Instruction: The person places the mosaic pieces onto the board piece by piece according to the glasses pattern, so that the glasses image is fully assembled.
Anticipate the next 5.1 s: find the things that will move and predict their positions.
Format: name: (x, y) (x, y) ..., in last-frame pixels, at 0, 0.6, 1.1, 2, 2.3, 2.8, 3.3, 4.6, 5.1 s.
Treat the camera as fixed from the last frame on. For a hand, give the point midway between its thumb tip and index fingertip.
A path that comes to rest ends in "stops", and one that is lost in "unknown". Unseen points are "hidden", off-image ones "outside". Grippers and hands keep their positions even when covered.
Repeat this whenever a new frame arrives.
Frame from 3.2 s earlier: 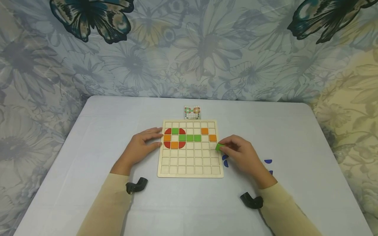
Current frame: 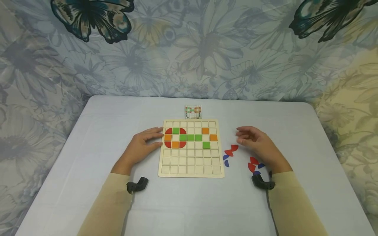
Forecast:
red quarter-circle tile: (234, 147) (234, 147) (236, 142) (241, 139) (240, 138) (229, 134) (214, 130) (198, 131) (197, 130)
right hand: (241, 135) (238, 146) (243, 143) (246, 140) (245, 136) (237, 131) (221, 127) (204, 129) (201, 130)

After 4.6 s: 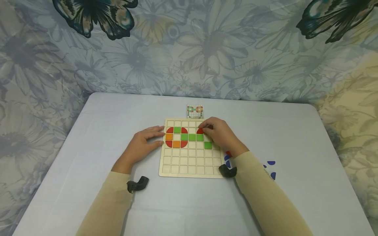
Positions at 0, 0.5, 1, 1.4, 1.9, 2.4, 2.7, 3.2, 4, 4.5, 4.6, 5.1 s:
right hand: (206, 129) (202, 130) (203, 132) (203, 128) (209, 118) (230, 121) (239, 126) (245, 136) (237, 152) stops

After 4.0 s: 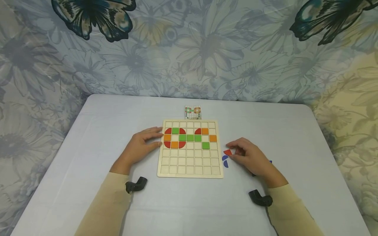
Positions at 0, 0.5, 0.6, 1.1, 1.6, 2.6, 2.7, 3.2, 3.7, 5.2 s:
red quarter-circle tile: (228, 152) (228, 152) (229, 152) (229, 152) (227, 150) (227, 150) (227, 150) (227, 149) (227, 149) (234, 146)

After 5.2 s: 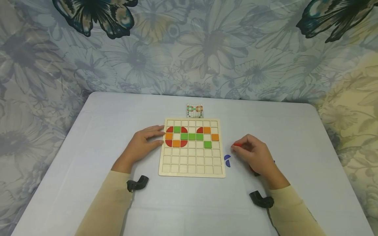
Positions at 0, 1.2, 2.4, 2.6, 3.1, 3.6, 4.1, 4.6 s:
red quarter-circle tile: (236, 146) (224, 131) (214, 131) stops
right hand: (240, 148) (231, 129) (220, 128) (220, 127) (220, 126) (230, 125) (257, 129) (279, 136)

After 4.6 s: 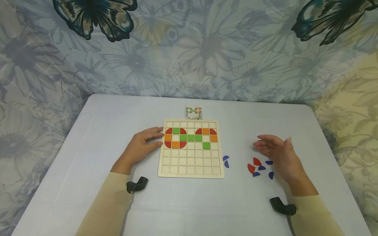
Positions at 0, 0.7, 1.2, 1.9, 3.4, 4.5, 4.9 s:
red quarter-circle tile: (257, 161) (257, 161) (257, 160) (257, 158) (230, 147) (212, 146) (209, 142)
red quarter-circle tile: (251, 168) (251, 168) (251, 168) (251, 168) (238, 167) hidden hidden
blue semicircle tile: (256, 174) (256, 174) (256, 174) (256, 174) (243, 177) hidden hidden
right hand: (276, 137) (271, 148) (262, 160) (262, 159) (232, 148) (218, 150) (214, 145)

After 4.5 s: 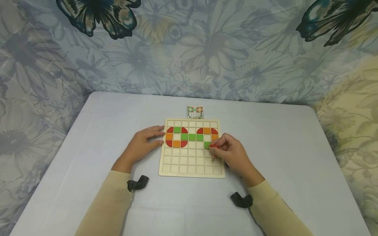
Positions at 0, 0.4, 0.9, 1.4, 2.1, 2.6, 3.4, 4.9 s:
red quarter-circle tile: (214, 146) (211, 142) (215, 140) (212, 143) (210, 142) (205, 137) (200, 143) (201, 144)
right hand: (219, 149) (215, 145) (221, 141) (220, 143) (217, 143) (210, 137) (206, 143) (207, 145)

